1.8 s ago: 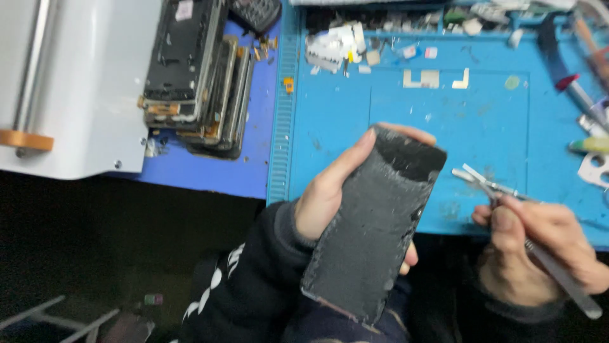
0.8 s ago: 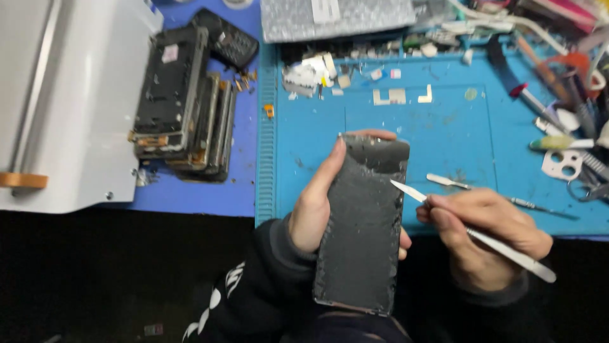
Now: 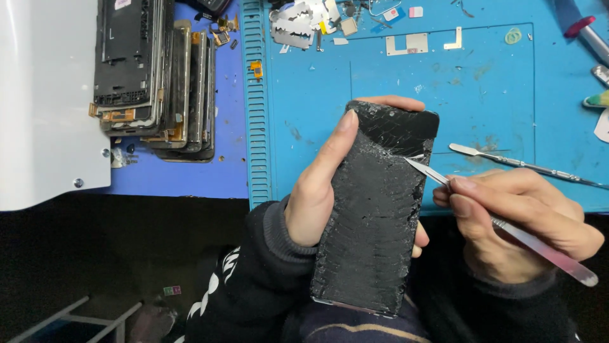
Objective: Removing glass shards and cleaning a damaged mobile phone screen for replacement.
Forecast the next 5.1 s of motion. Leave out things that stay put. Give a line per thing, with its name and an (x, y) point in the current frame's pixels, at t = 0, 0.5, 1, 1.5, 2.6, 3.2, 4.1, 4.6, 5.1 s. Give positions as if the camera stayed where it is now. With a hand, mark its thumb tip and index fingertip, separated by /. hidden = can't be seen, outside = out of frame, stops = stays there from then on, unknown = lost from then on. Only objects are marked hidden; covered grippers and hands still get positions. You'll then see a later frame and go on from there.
cracked black phone screen: (374, 208) (368, 209) (371, 207) (373, 212) (377, 209) (369, 209) (367, 219) stops
metal scalpel: (500, 222) (521, 224) (506, 229) (510, 231) (483, 225) (509, 222) (498, 230) (521, 227) (491, 227)
left hand: (343, 107)/(405, 121) (341, 110)/(403, 130) (342, 109)/(401, 124) (345, 117)/(407, 136) (330, 122)/(390, 115) (317, 126)/(375, 123) (338, 116)/(400, 133) stops
right hand: (455, 193)/(462, 185) (484, 204)/(477, 196) (469, 195)/(465, 197) (471, 201)/(469, 203) (444, 193)/(452, 176) (480, 193)/(476, 186) (452, 194)/(466, 188) (491, 188)/(490, 183) (449, 194)/(459, 184)

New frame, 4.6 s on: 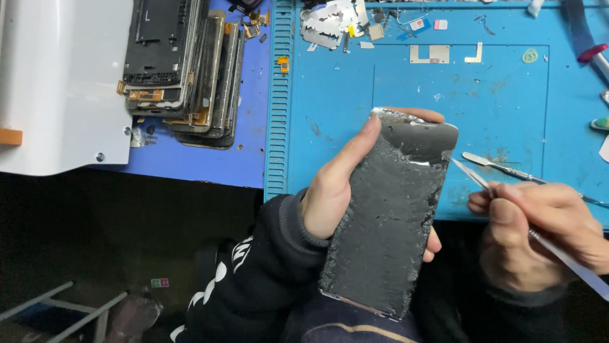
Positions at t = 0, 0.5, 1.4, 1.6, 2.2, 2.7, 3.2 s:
cracked black phone screen: (388, 213) (389, 213) (392, 210) (394, 211) (396, 206) (400, 214) (401, 210)
metal scalpel: (534, 233) (505, 232) (503, 229) (495, 225) (491, 199) (488, 171) (487, 210)
left hand: (366, 111)/(425, 131) (369, 111)/(427, 133) (368, 111)/(426, 125) (376, 114)/(432, 127) (364, 98)/(436, 96) (391, 103)/(453, 116) (388, 94)/(459, 111)
right hand: (506, 195)/(505, 190) (465, 199)/(475, 189) (486, 203)/(467, 205) (463, 199)/(474, 180) outside (456, 169)/(455, 143) (444, 207)/(466, 151)

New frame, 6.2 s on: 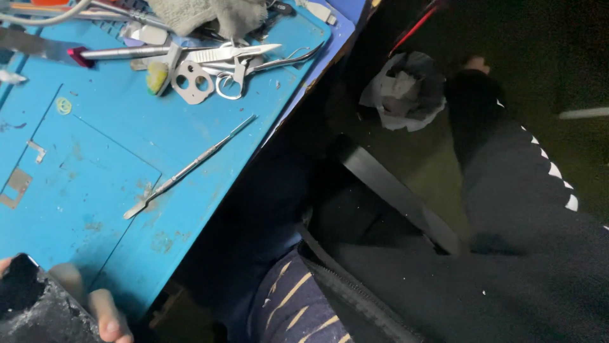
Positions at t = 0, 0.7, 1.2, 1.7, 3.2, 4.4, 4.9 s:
cracked black phone screen: (43, 314) outside outside outside outside outside outside
metal scalpel: hidden (312, 149) (113, 266) (170, 258) (150, 300) (140, 255) (138, 258)
right hand: (449, 66)/(473, 57) (229, 122)/(239, 100) (87, 273)/(114, 247) (154, 253)/(159, 253) (152, 288)/(123, 301) (130, 256)/(131, 237) (131, 258)/(134, 253)

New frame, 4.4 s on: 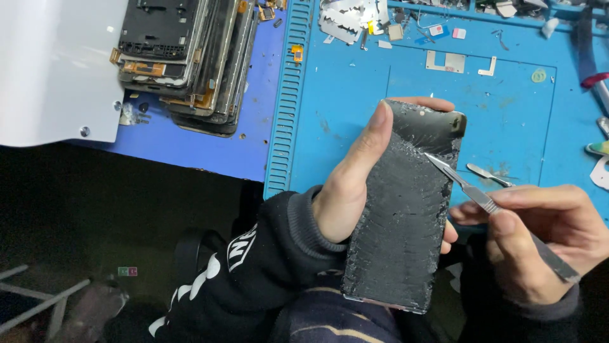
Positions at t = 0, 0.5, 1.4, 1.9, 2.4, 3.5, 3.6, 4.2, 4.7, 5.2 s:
cracked black phone screen: (404, 206) (400, 212) (394, 216) (403, 214) (410, 215) (418, 215) (418, 216) (422, 219) (431, 226) (443, 235)
metal scalpel: (501, 215) (501, 217) (476, 222) (522, 246) (483, 237) (491, 245) (496, 247) (490, 240) (475, 245) (471, 243)
left hand: (373, 99)/(442, 119) (370, 98)/(445, 123) (375, 105)/(447, 128) (372, 105)/(446, 121) (382, 112)/(451, 124) (393, 110)/(452, 123) (395, 110)/(450, 122) (412, 114)/(459, 127) (420, 135)/(458, 137) (433, 154)/(458, 140)
right hand: (506, 212)/(517, 204) (491, 208)/(505, 212) (469, 222)/(485, 215) (508, 223)/(523, 230) (470, 220)/(492, 221) (473, 215)/(496, 222) (478, 227)/(502, 230) (468, 217)/(495, 225) (460, 220)/(489, 226) (460, 221)/(485, 230)

